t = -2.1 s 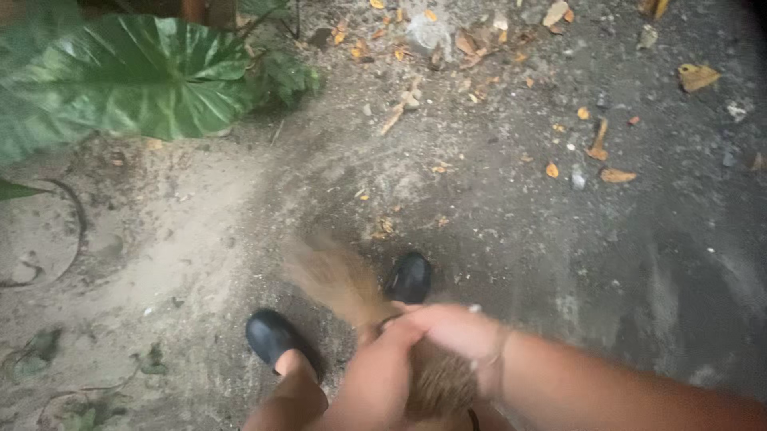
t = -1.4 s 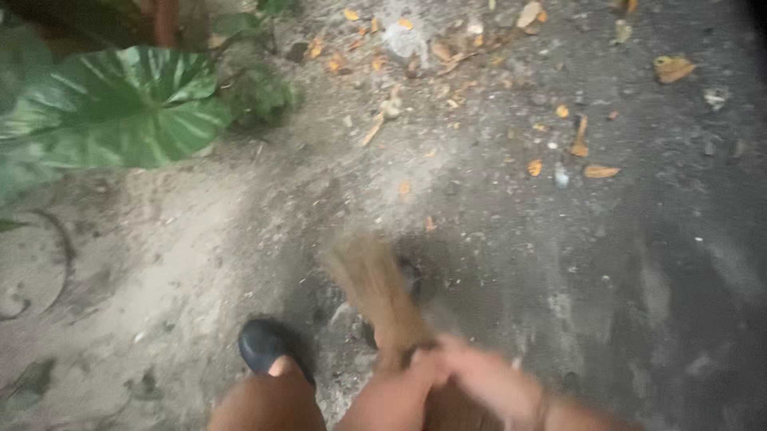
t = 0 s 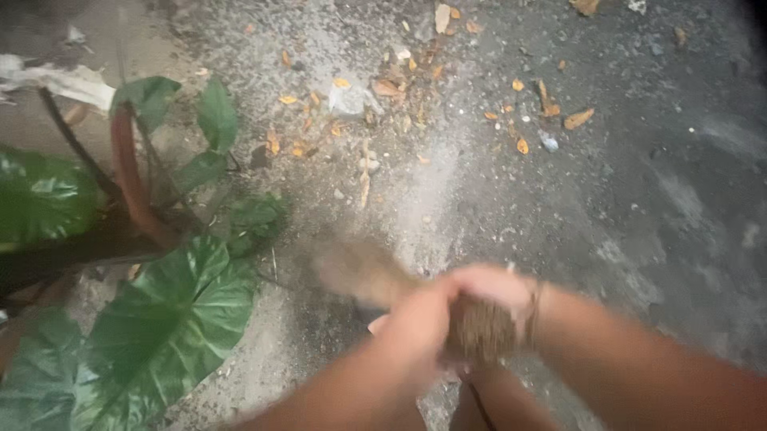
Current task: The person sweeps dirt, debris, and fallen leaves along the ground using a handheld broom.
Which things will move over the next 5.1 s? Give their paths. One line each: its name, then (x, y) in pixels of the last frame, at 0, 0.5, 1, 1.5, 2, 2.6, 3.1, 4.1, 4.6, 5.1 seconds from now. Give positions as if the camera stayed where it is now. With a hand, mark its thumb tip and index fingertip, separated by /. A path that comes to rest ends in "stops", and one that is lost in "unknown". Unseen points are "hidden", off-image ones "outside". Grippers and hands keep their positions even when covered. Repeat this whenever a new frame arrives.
stick broom: (407, 293) (452, 147) (500, 80) (538, 95) outside (567, 67) outside (225, 117) (261, 43) (248, 97)
left hand: (456, 281)/(466, 289) (485, 174)/(463, 158) (545, 79)/(549, 100) (597, 124)/(515, 133) outside (645, 30)/(655, 49) (497, 16)/(466, 41) (260, 83)/(281, 110) (273, 52)/(293, 65) (277, 73)/(298, 84)
right hand: (440, 286)/(423, 304) (462, 175)/(442, 151) (528, 92)/(506, 109) (587, 80)/(549, 101) outside (600, 68)/(578, 101) (469, 6)/(451, 37) (258, 122)/(254, 143) (270, 65)/(261, 87) (267, 106)/(259, 124)

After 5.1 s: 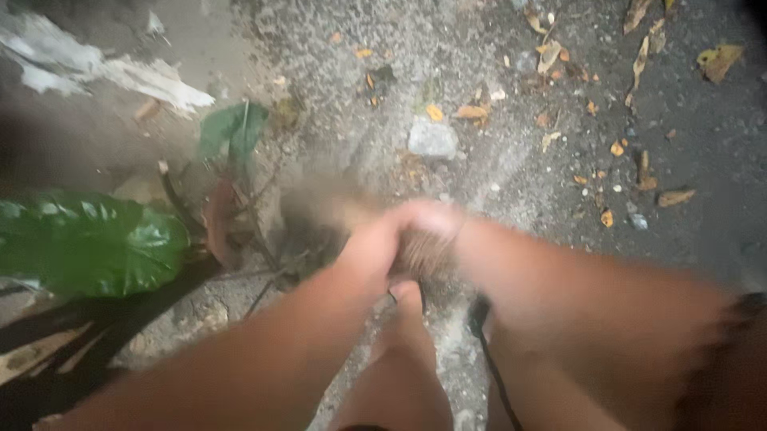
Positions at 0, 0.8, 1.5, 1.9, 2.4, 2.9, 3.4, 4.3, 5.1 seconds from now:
stick broom: (372, 218) (433, 199) (530, 279) (440, 241) (629, 335) (747, 226) (572, 217) (658, 137) outside
left hand: (415, 211)/(429, 215) (465, 221)/(458, 226) (569, 325)/(534, 313) (487, 266)/(478, 278) (693, 406)/(641, 388) outside/(733, 274) (611, 235)/(603, 258) (666, 185)/(632, 178) outside
right hand: (388, 226)/(373, 238) (445, 218)/(428, 236) (564, 314)/(527, 313) (504, 245)/(471, 253) (634, 371)/(598, 347) (757, 258)/(692, 268) (576, 234)/(551, 240) (655, 161)/(608, 162) outside/(747, 213)

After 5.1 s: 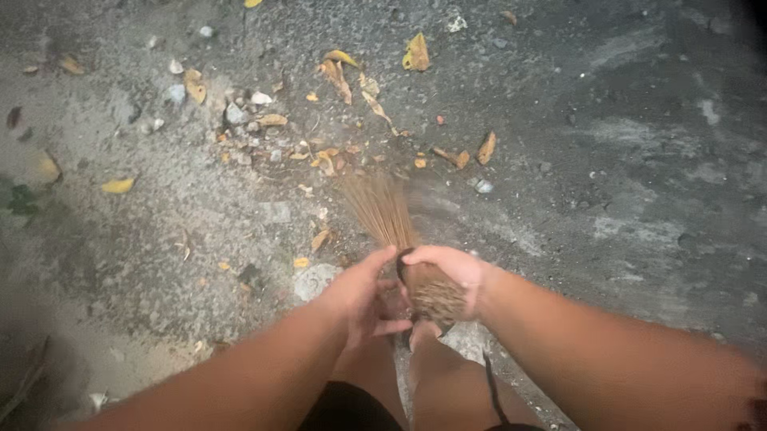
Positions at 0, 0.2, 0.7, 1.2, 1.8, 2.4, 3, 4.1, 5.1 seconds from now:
stick broom: (399, 239) (414, 226) (435, 168) (439, 107) (291, 60) (394, 16) outside outside outside
left hand: (389, 250)/(401, 262) (444, 254)/(452, 270) (403, 179)/(396, 200) (377, 115)/(379, 128) (320, 72)/(295, 84) (357, 9)/(362, 28) outside outside outside
right hand: (408, 263)/(394, 279) (458, 264)/(436, 255) (423, 184)/(418, 200) (450, 130)/(454, 132) (313, 78)/(307, 86) (388, 24)/(401, 47) outside outside outside

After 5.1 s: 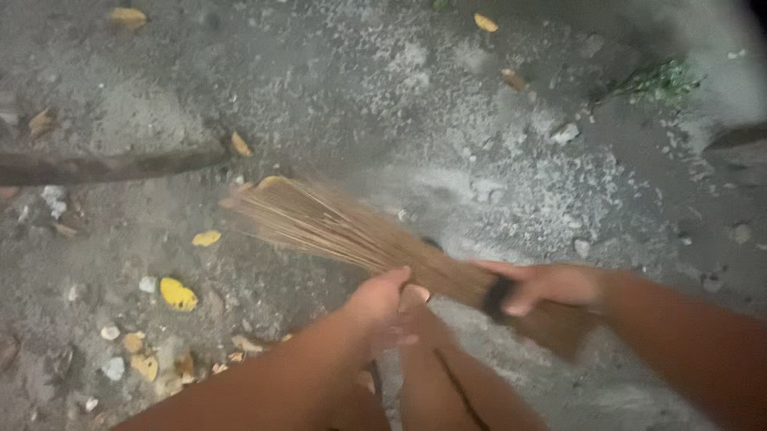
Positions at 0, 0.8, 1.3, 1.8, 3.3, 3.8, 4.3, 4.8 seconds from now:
stick broom: (413, 261) (462, 172) (560, 103) (568, 101) outside outside outside outside
left hand: (399, 273)/(400, 288) (455, 216)/(447, 227) (461, 193)/(454, 208) (443, 153)/(442, 166) (443, 27)/(444, 45) (421, 43)/(428, 40) (409, 41)/(421, 54) (368, 41)/(378, 47)
right hand: (515, 313)/(474, 269) (519, 200)/(496, 196) (560, 124)/(561, 132) (593, 129)/(580, 109) outside outside outside outside

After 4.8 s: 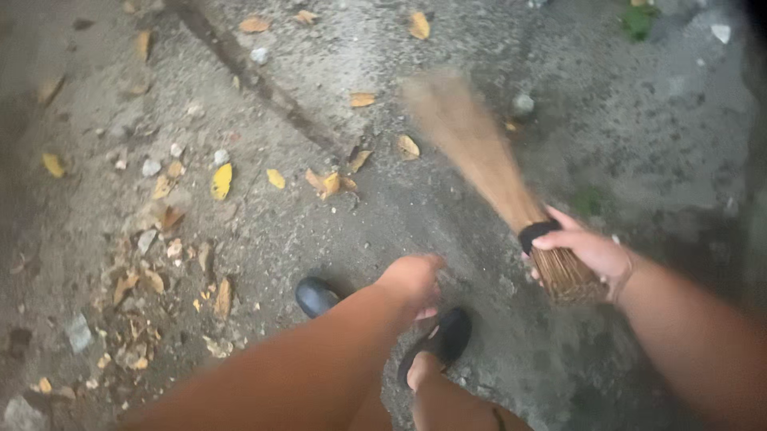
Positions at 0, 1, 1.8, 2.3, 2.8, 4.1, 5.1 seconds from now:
stick broom: (509, 198) (393, 162) (368, 86) (329, 179) (269, 162) (170, 270) (75, 360)
left hand: (439, 261)/(445, 268) (274, 244)/(292, 250) (234, 228)/(254, 235) (326, 182)/(352, 195) (298, 143)/(307, 176) (199, 247)/(212, 241) (91, 379)/(102, 359)
right hand: (534, 241)/(539, 208) (374, 145)/(391, 163) (379, 41)/(390, 89) (331, 139)/(337, 168) (291, 153)/(282, 170) (166, 283)/(173, 303) (95, 376)/(98, 401)

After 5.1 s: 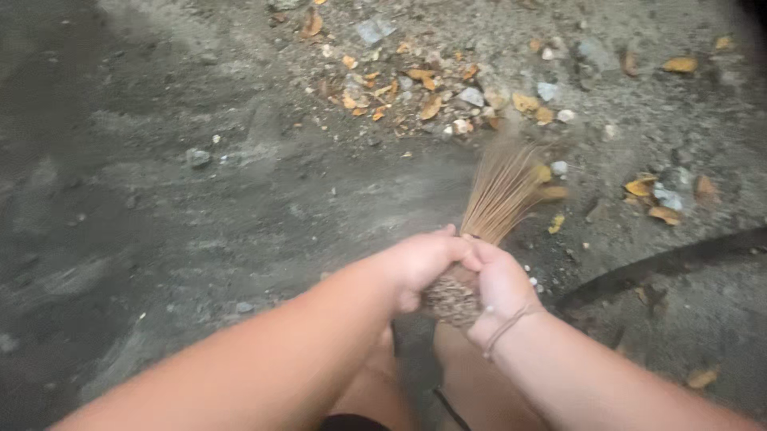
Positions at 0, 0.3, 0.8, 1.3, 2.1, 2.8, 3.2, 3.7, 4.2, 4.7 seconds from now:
stick broom: (482, 227) (394, 184) (620, 114) (471, 103) (362, 79) (431, 20) (472, 10) (476, 60) (418, 20) outside
left hand: (474, 263)/(472, 238) (438, 204)/(435, 198) (609, 131)/(608, 147) (508, 108)/(508, 119) (413, 80)/(412, 98) (442, 29)/(449, 43) (490, 50)/(467, 43) (505, 74)/(501, 88) (435, 48)/(413, 43) outside/(437, 27)
right hand: (464, 247)/(436, 247) (406, 188)/(389, 205) (587, 122)/(550, 131) (483, 104)/(466, 123) (388, 76)/(367, 98) (429, 32)/(409, 38) (476, 34)/(450, 56) (489, 72)/(472, 76) (406, 54)/(398, 65) (418, 7)/(401, 15)

